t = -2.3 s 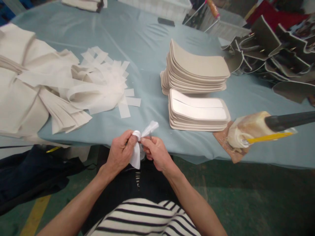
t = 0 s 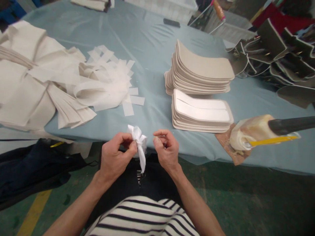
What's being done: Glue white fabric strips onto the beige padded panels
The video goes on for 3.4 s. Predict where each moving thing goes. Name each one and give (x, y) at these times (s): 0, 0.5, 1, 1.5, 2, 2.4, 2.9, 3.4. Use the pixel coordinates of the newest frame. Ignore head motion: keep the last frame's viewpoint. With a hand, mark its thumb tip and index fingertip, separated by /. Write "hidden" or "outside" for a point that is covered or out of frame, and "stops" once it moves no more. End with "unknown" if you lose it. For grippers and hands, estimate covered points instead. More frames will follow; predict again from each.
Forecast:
small thread snips: hidden (145, 147) (154, 147) (152, 150) (159, 137) (166, 136) (155, 139) (167, 138)
left hand: (133, 141)/(132, 142) (135, 143)/(134, 145) (135, 141)/(132, 144) (135, 143)/(132, 145) (138, 139)/(135, 138) (133, 134)/(129, 136) (132, 131)/(131, 132) (127, 127)/(124, 131)
right hand: (151, 141)/(151, 140) (141, 145)/(139, 144) (144, 146)/(144, 147) (145, 144)/(141, 146) (149, 138)/(147, 141) (160, 131)/(155, 138) (139, 139)/(140, 142) (157, 135)/(156, 142)

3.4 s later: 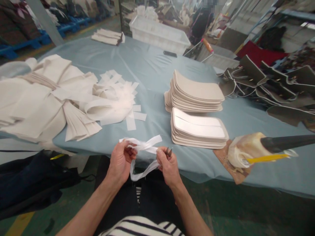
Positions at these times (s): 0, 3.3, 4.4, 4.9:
long white fabric strip: (143, 149) (165, 125) (148, 117) (173, 63)
small thread snips: (168, 153) (276, 160) (276, 160) hidden
left hand: (132, 141)/(128, 145) (152, 122)/(146, 131) (106, 92)/(104, 103) (105, 38)/(107, 50)
right hand: (159, 150)/(158, 156) (237, 183)/(229, 181) (181, 132)/(177, 146) (251, 79)/(236, 104)

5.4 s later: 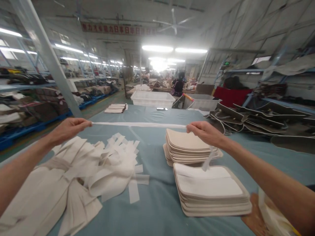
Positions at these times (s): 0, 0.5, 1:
long white fabric strip: (145, 125) (141, 117) (119, 119)
left hand: (92, 123)/(91, 127) (96, 121)/(91, 125) (83, 119)/(76, 121)
right hand: (186, 127)/(189, 135) (173, 113)/(181, 119) (150, 117)/(153, 120)

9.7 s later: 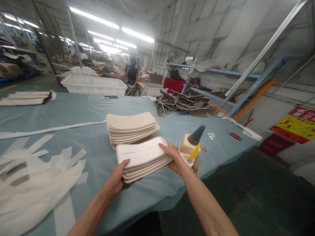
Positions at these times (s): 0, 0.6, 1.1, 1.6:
stack of beige panels with white strips: (144, 158) (143, 158) (134, 168) (134, 170)
left hand: (131, 160)/(134, 160) (128, 157)/(129, 156) (113, 165)/(112, 166) (109, 166)/(105, 155)
right hand: (161, 144)/(165, 145) (161, 145)/(163, 147) (158, 155)/(160, 153) (165, 163)/(159, 155)

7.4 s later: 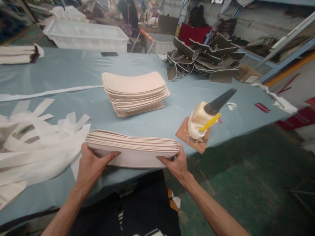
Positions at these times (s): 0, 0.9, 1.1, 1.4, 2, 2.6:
stack of beige panels with white strips: (133, 150) (134, 139) (134, 139) (132, 137) (135, 140) (138, 152)
left hand: (117, 149)/(96, 142) (120, 138)/(97, 139) (116, 140)/(94, 141) (109, 159)/(102, 161) (102, 151)/(98, 147) (114, 148)/(110, 141)
right hand: (159, 157)/(170, 146) (158, 137)/(170, 134) (160, 139)/(170, 137) (159, 146)/(167, 140) (166, 150)/(172, 144) (169, 143)/(171, 140)

